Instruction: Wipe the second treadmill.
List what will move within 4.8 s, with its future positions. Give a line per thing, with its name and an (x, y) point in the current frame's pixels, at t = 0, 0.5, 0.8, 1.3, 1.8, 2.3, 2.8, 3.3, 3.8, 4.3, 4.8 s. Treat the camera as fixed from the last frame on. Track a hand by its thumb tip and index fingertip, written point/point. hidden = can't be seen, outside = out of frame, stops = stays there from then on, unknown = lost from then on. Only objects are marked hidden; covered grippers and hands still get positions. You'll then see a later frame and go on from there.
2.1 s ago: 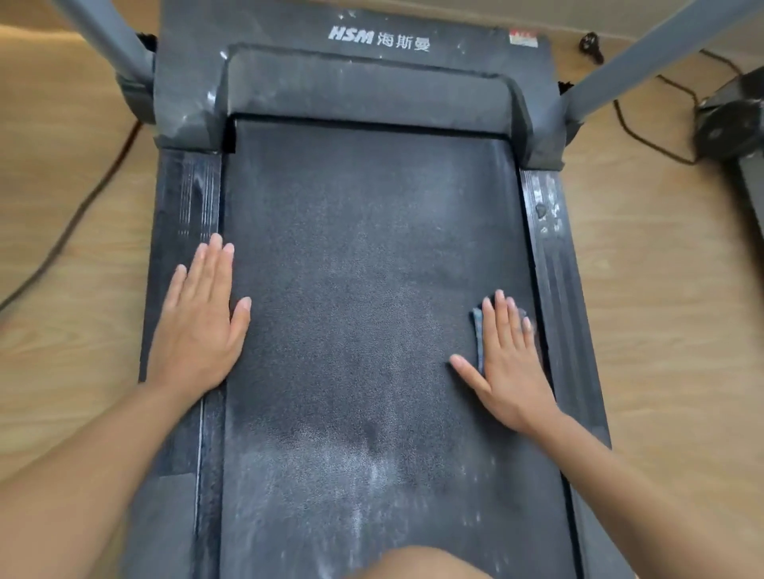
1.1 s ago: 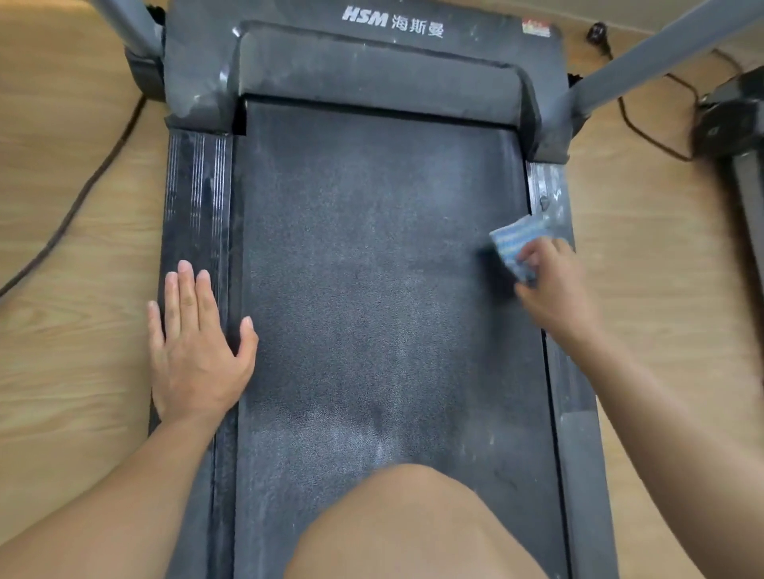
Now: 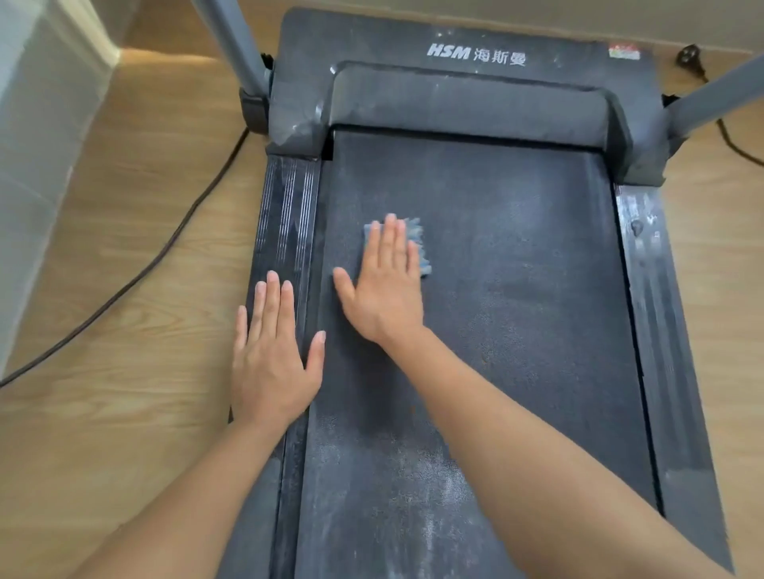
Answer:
small blue striped cloth: (396, 248) (579, 290) (526, 294) (520, 319) (440, 305) (550, 367) (365, 356) (617, 417) (336, 379) (613, 410) (336, 396)
left hand: (314, 329)/(276, 282) (317, 332)/(278, 283) (305, 327)/(280, 281) (295, 328)/(282, 287) (296, 336)/(283, 295) (298, 337)/(287, 303) (290, 344)/(284, 302) (289, 346)/(287, 310) (287, 347)/(285, 307) (288, 343)/(287, 306) (291, 349)/(286, 304)
right hand: (342, 268)/(381, 226) (528, 303)/(568, 264) (456, 292)/(516, 270) (465, 331)/(508, 287) (383, 318)/(431, 276) (495, 372)/(542, 327) (308, 399)/(345, 338) (564, 418)/(625, 381) (296, 435)/(309, 374) (563, 403)/(623, 381) (297, 450)/(314, 385)

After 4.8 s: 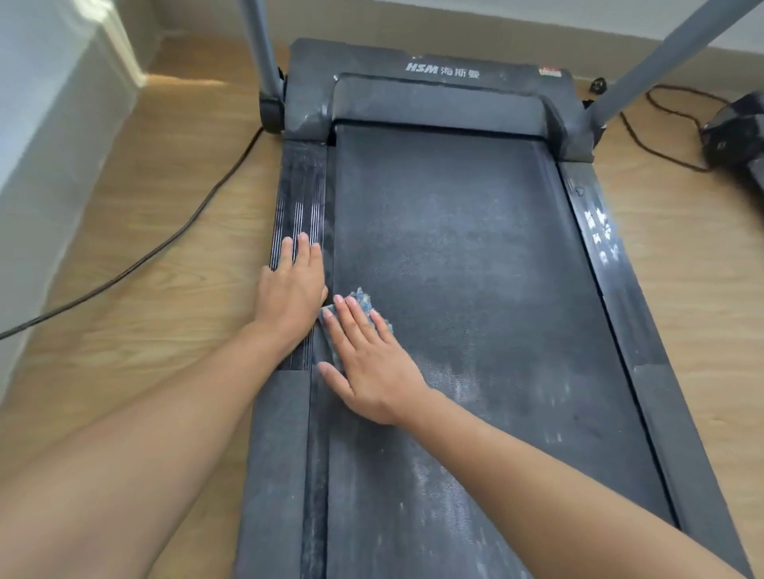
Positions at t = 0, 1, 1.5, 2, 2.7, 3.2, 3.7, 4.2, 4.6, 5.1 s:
small blue striped cloth: (356, 316) (493, 340) (387, 347) (377, 340) (348, 459) (351, 414) (386, 285) (415, 357) (434, 474) (442, 308)
left hand: (311, 288)/(304, 252) (267, 321)/(299, 300) (314, 300)/(323, 274) (323, 290)/(319, 255) (319, 307)/(342, 276) (313, 296)/(326, 255) (325, 304)/(330, 269) (320, 311)/(318, 269) (322, 316)/(336, 274) (337, 326)/(339, 285)
right hand: (324, 363)/(335, 310) (503, 322)/(512, 318) (386, 385)/(384, 375) (357, 343)/(384, 305) (321, 476)/(351, 424) (319, 432)/(354, 383) (355, 293)/(392, 262) (371, 353)/(419, 324) (381, 471)/(440, 428) (401, 306)/(450, 280)

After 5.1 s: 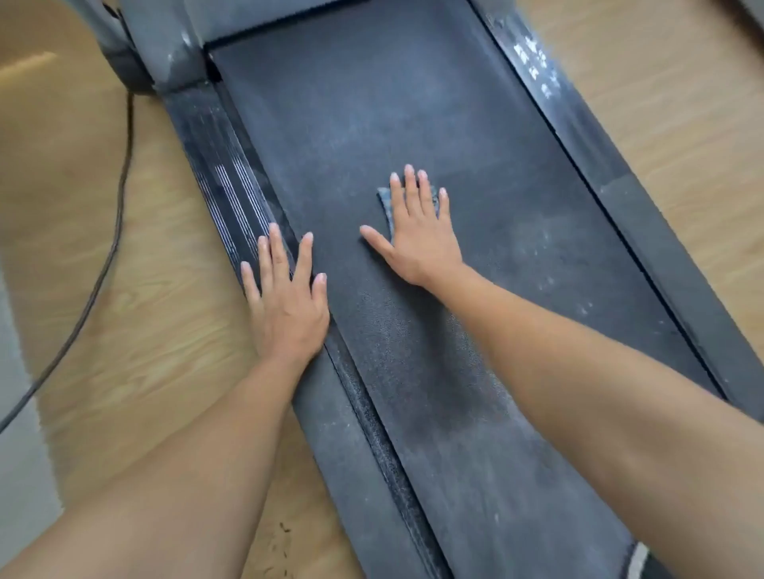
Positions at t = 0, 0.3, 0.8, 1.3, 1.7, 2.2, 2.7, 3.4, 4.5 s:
small blue striped cloth: (408, 211) (494, 349) (417, 199) (503, 266) (548, 316) (526, 223) (597, 329) (601, 270) (567, 199)
left hand: (317, 272)/(300, 232) (338, 281)/(316, 243) (340, 282)/(320, 244) (340, 281)/(320, 244) (342, 282)/(320, 246) (342, 284)/(323, 247) stops
right hand: (368, 226)/(404, 179) (447, 363)/(480, 311) (409, 250)/(414, 185) (464, 301)/(496, 243) (521, 372)/(545, 303) (479, 252)/(512, 200) (555, 386)/(573, 316) (578, 358)/(599, 290) (555, 213)/(560, 190)

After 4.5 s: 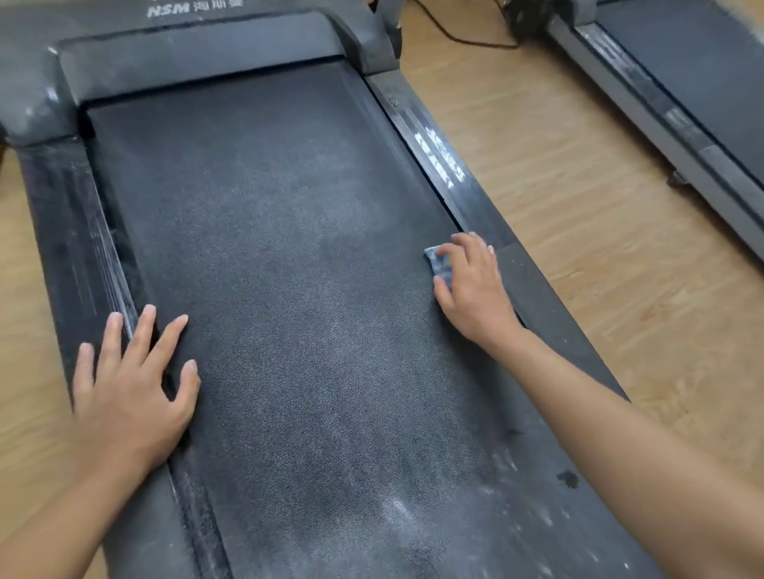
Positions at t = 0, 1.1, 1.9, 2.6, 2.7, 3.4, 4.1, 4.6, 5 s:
small blue striped cloth: (451, 265) (323, 347) (334, 321) (417, 347) (431, 348) (434, 376) (383, 408) (492, 374) (499, 363)
left hand: (190, 363)/(176, 319) (336, 305)/(321, 327) (284, 293)/(279, 298) (419, 312)/(418, 331) (431, 310)/(430, 329) (394, 322)/(413, 327) (448, 329)/(447, 315) (409, 455)/(471, 413) (453, 347)/(460, 326)
right hand: (440, 279)/(445, 256) (354, 320)/(340, 299) (387, 323)/(366, 312) (418, 360)/(436, 370) (434, 352)/(442, 362) (508, 383)/(503, 390) (392, 425)/(377, 405) (509, 367)/(453, 341) (520, 343)/(468, 313)

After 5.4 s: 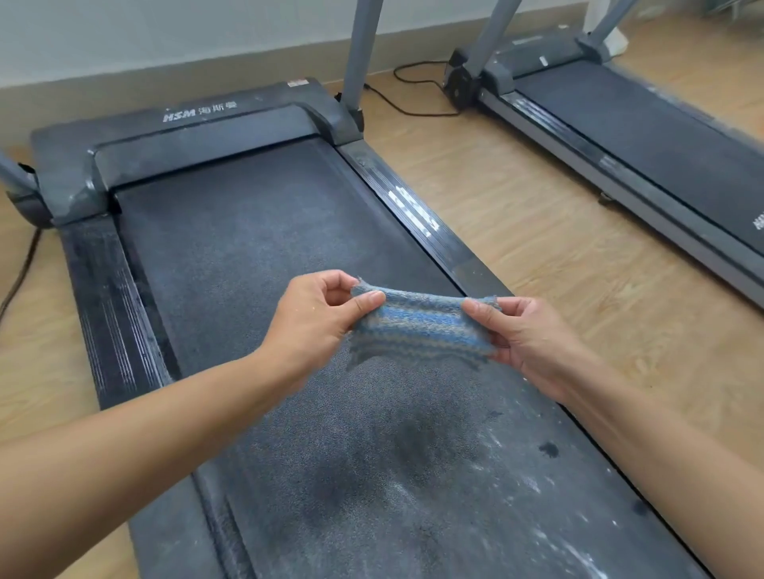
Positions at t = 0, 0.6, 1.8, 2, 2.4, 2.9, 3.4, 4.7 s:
small blue striped cloth: (421, 325) (427, 292) (374, 313) (352, 278) (400, 320) (497, 401) (408, 269) (386, 274)
left hand: (382, 294)/(371, 300) (381, 237)/(374, 261) (370, 301)/(357, 275) (273, 317)/(266, 299) (204, 398)/(203, 373) (184, 389)/(156, 376) (197, 395)/(169, 376) (183, 404)/(169, 385)
right hand: (464, 304)/(458, 316) (489, 259)/(488, 263) (374, 308)/(374, 301) (360, 280)/(361, 272) (422, 340)/(412, 328) (473, 441)/(475, 375) (384, 290)/(396, 249) (386, 278)/(393, 271)

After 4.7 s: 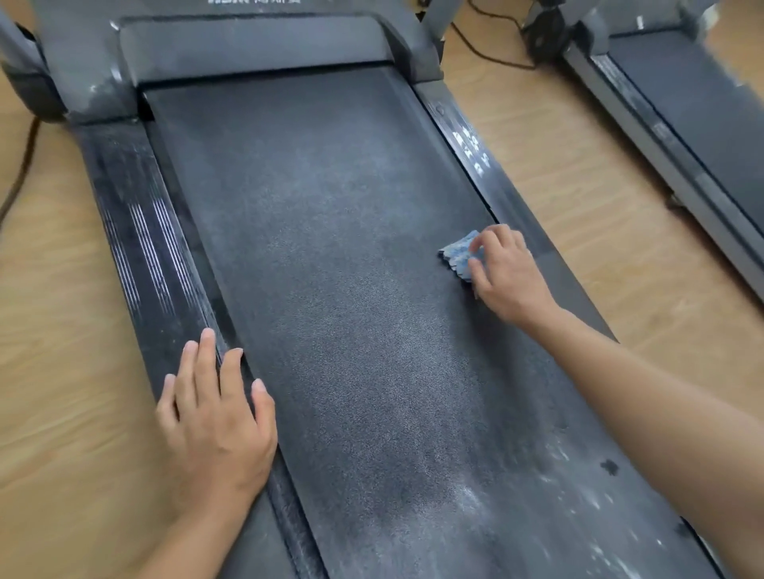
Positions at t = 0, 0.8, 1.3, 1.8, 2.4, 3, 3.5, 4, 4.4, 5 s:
small blue striped cloth: (468, 257) (293, 356) (471, 274) (428, 331) (301, 440) (522, 324) (399, 405) (438, 391) (424, 419) (532, 377)
left hand: (247, 380)/(226, 354) (208, 394)/(212, 356) (233, 381)/(228, 355) (235, 382)/(225, 355) (234, 392)/(241, 347) (235, 396)/(242, 346) (246, 389)/(246, 347) (257, 396)/(244, 348) (255, 402)/(246, 353) outside
right hand: (471, 262)/(474, 254) (280, 376)/(276, 322) (431, 274)/(472, 247) (399, 354)/(426, 297) (274, 508)/(275, 421) (474, 332)/(516, 296) (365, 458)/(392, 370) (391, 419)/(438, 356) (397, 455)/(424, 379) (493, 403)/(520, 344)

